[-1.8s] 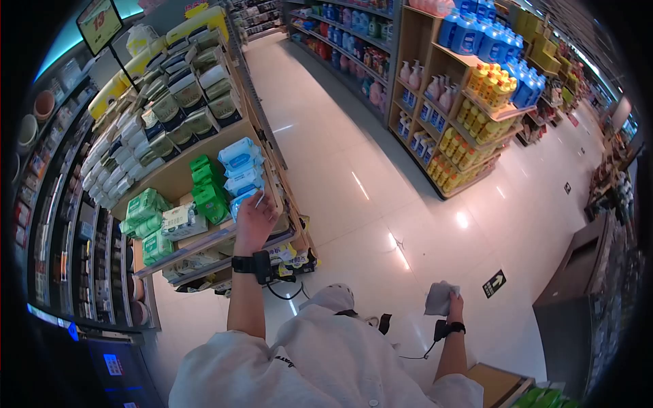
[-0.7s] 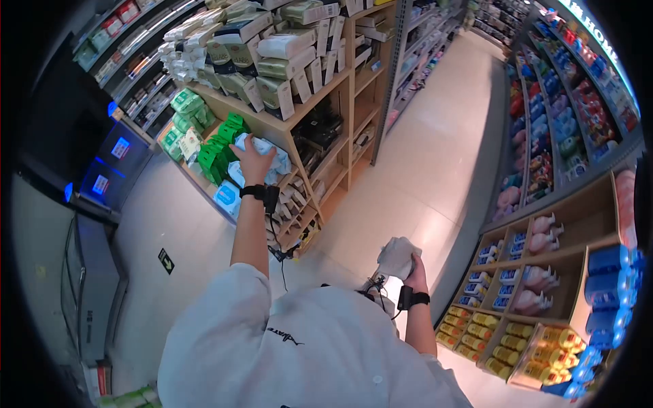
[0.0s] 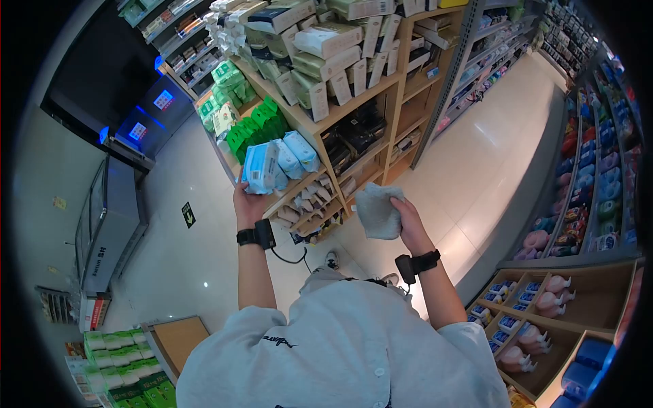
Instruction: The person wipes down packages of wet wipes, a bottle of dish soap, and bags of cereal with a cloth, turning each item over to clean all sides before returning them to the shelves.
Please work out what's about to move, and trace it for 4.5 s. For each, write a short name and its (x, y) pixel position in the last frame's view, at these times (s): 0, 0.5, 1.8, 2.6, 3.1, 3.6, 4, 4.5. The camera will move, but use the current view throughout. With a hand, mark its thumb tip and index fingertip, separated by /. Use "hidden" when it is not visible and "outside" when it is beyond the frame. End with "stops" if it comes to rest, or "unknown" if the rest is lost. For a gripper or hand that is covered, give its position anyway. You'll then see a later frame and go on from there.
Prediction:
gray cleaning cloth: (379, 211) (331, 155) (297, 144) (263, 168) (307, 152) (271, 134) (277, 145) (267, 140)
light blue wet wipes pack: (261, 167) (305, 171) (291, 159) (298, 143) (295, 166) (282, 169) (272, 160) (262, 179)
left hand: (246, 183)/(244, 165) (296, 181)/(303, 166) (265, 155)/(284, 147) (266, 155)/(287, 150) (271, 155)/(288, 147) (261, 150)/(289, 150) (253, 146)/(280, 143) (237, 167)/(271, 149)
right hand: (393, 198)/(386, 193) (328, 164)/(331, 153) (289, 159)/(299, 136) (268, 201)/(248, 179) (304, 156)/(316, 141) (271, 169)/(259, 136) (264, 165)/(283, 138) (265, 165)/(265, 135)

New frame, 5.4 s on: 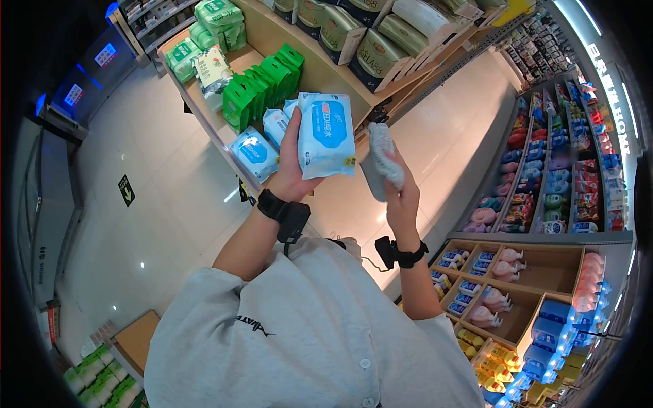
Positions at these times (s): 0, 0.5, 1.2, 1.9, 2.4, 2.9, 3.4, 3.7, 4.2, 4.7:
gray cleaning cloth: (382, 160) (388, 185) (370, 180) (351, 184) (347, 159) (334, 157) (429, 115) (454, 56) (469, 64) (488, 100)
light blue wet wipes pack: (326, 135) (350, 194) (327, 149) (332, 126) (329, 102) (329, 103) (338, 98) stops
gold and navy tissue pack: outside outside outside outside outside outside outside outside (456, 13) (426, 96)
left hand: (297, 108)/(338, 107) (359, 161)/(374, 178) (318, 140)/(335, 135) (314, 127)/(326, 85) (309, 104)/(320, 77) (309, 106)/(317, 81) outside outside (472, 46)/outside (455, 105)/(443, 91)
right hand: (376, 179)/(377, 160) (383, 192)/(382, 164) (386, 157)/(376, 153) (349, 158)/(353, 144) (354, 143)/(354, 131) (339, 140)/(336, 131) (447, 101)/(437, 95) (478, 46)/(466, 38) (492, 48)/(474, 37) (486, 107)/(484, 80)

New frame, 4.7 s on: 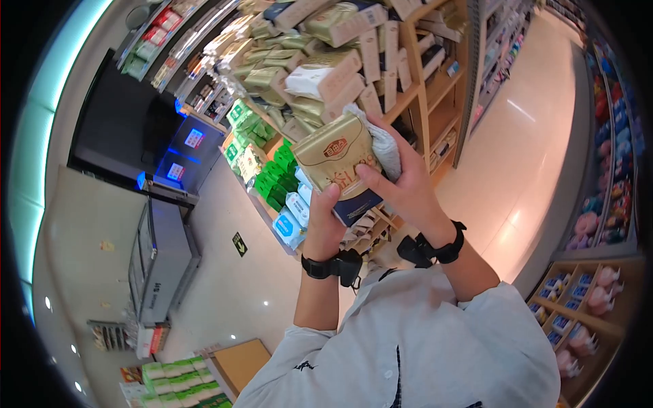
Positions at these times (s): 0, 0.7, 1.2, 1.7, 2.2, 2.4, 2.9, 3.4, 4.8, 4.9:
gray cleaning cloth: (380, 145) (399, 165) (397, 140) (371, 185) (390, 168) (441, 154) (422, 167) (387, 194) (346, 215) (347, 222)
gold and navy tissue pack: (341, 166) (356, 186) (366, 188) (350, 188) (335, 189) (382, 205) (351, 181) (305, 201) (300, 198) (295, 204)
left hand: (325, 183)/(345, 157) (398, 206)/(383, 170) (361, 186)/(371, 155) (323, 202)/(343, 166) (337, 192)/(335, 163) (393, 239)/(388, 197) (339, 189)/(356, 164) (321, 207)/(337, 183) (279, 217)/(303, 191) (272, 225)/(296, 192)
right hand: (363, 164)/(372, 118) (389, 203)/(384, 185) (402, 174)/(402, 138) (346, 243)/(334, 211) (375, 205)/(373, 167) (447, 170)/(437, 141) (412, 184)/(409, 159) (359, 220)/(358, 186) (335, 240)/(333, 195) (333, 245)/(334, 198)

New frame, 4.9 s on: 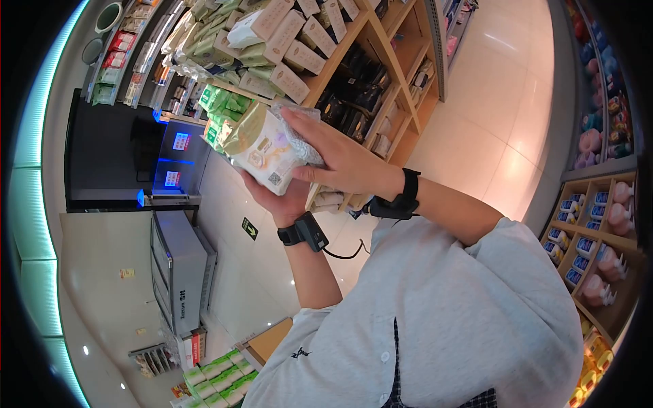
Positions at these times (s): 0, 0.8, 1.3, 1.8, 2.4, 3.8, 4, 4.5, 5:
gray cleaning cloth: (304, 138) (321, 99) (373, 82) (450, 54) (485, 53) (337, 107) (308, 124) (264, 129) (237, 109)
gold and navy tissue pack: (264, 149) (305, 145) hidden hidden (459, 50) (264, 96) (233, 117) (208, 105) (139, 81)
left hand: (239, 170)/(257, 133) (320, 150)/(300, 122) (345, 107)/(340, 84) (394, 58)/(423, 43) (426, 31)/(433, 23) (240, 100)/(248, 89) (210, 123)/(219, 110) (202, 123)/(194, 110) (132, 89)/(130, 68)
right hand: (295, 166)/(285, 116) (309, 149)/(288, 112) (346, 135)/(325, 93) (413, 99)/(405, 47) (477, 48)/(478, 27) (330, 97)/(307, 89) (303, 108)/(283, 112) (253, 111)/(250, 117) (229, 93)/(234, 94)

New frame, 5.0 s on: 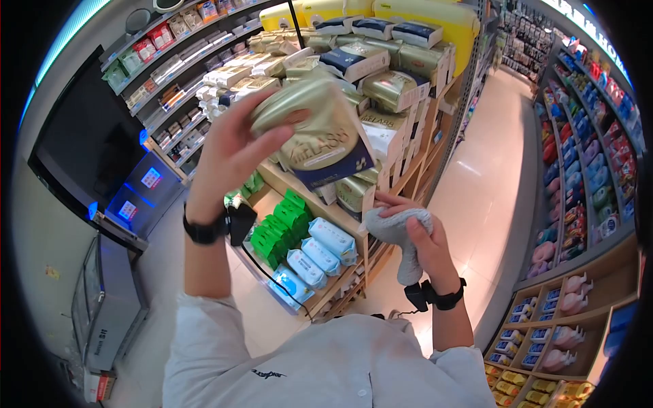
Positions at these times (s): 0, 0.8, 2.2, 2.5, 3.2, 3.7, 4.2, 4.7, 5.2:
gray cleaning cloth: (400, 233) (401, 195) (404, 180) (387, 190) (430, 195) (474, 197) (468, 241) (463, 217) (466, 228)
gold and navy tissue pack: (316, 131) (352, 85) (368, 116) (373, 115) (379, 117) stops
gold and navy tissue pack: (354, 60) (354, 60) (354, 60) (354, 60) (361, 57) (469, 123) (437, 218) (433, 231) (433, 238)
left hand: (287, 127)/(285, 93) (324, 62)/(321, 53) (371, 145)/(330, 109) (373, 144)/(330, 105) (360, 68)/(329, 40) (448, 157)/(458, 78) (431, 213)/(431, 202) (437, 234)/(431, 219) (429, 234)/(430, 221)
right hand: (412, 219)/(385, 212) (415, 166)/(390, 168) (414, 150)/(408, 129) (399, 160)/(392, 137) (458, 170)/(432, 158) (520, 188)/(495, 157) (478, 203)/(464, 183) (484, 196)/(474, 185) (480, 208)/(462, 199)

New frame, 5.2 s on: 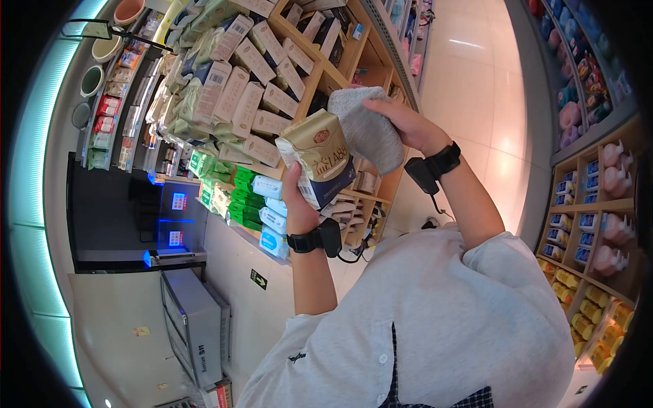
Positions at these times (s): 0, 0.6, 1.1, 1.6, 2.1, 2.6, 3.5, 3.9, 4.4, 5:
gray cleaning cloth: (367, 126) (363, 152) (352, 156) (297, 154) (276, 188) (273, 188) (314, 156) (314, 144) (333, 132) (325, 179)
gold and navy tissue pack: (317, 159) (307, 175) (301, 171) (322, 202) hidden hidden (294, 207) (302, 172) (298, 176) (270, 177)
left hand: (291, 163)/(307, 143) (282, 177)/(298, 161) (278, 166)/(296, 154) (296, 178)/(314, 168) (264, 210)/(277, 186) (259, 208)/(277, 181) (260, 201)/(288, 173) (268, 174)/(278, 154) (289, 167)/(277, 159) (242, 177)/(259, 156)
right hand: (366, 96)/(351, 94) (355, 129)/(339, 120) (346, 132)/(338, 136) (299, 177)/(282, 152) (292, 225)/(262, 206) (287, 232)/(257, 209) (310, 161)/(308, 154) (311, 155)/(304, 145) (334, 127)/(322, 122) (319, 171)/(310, 169)

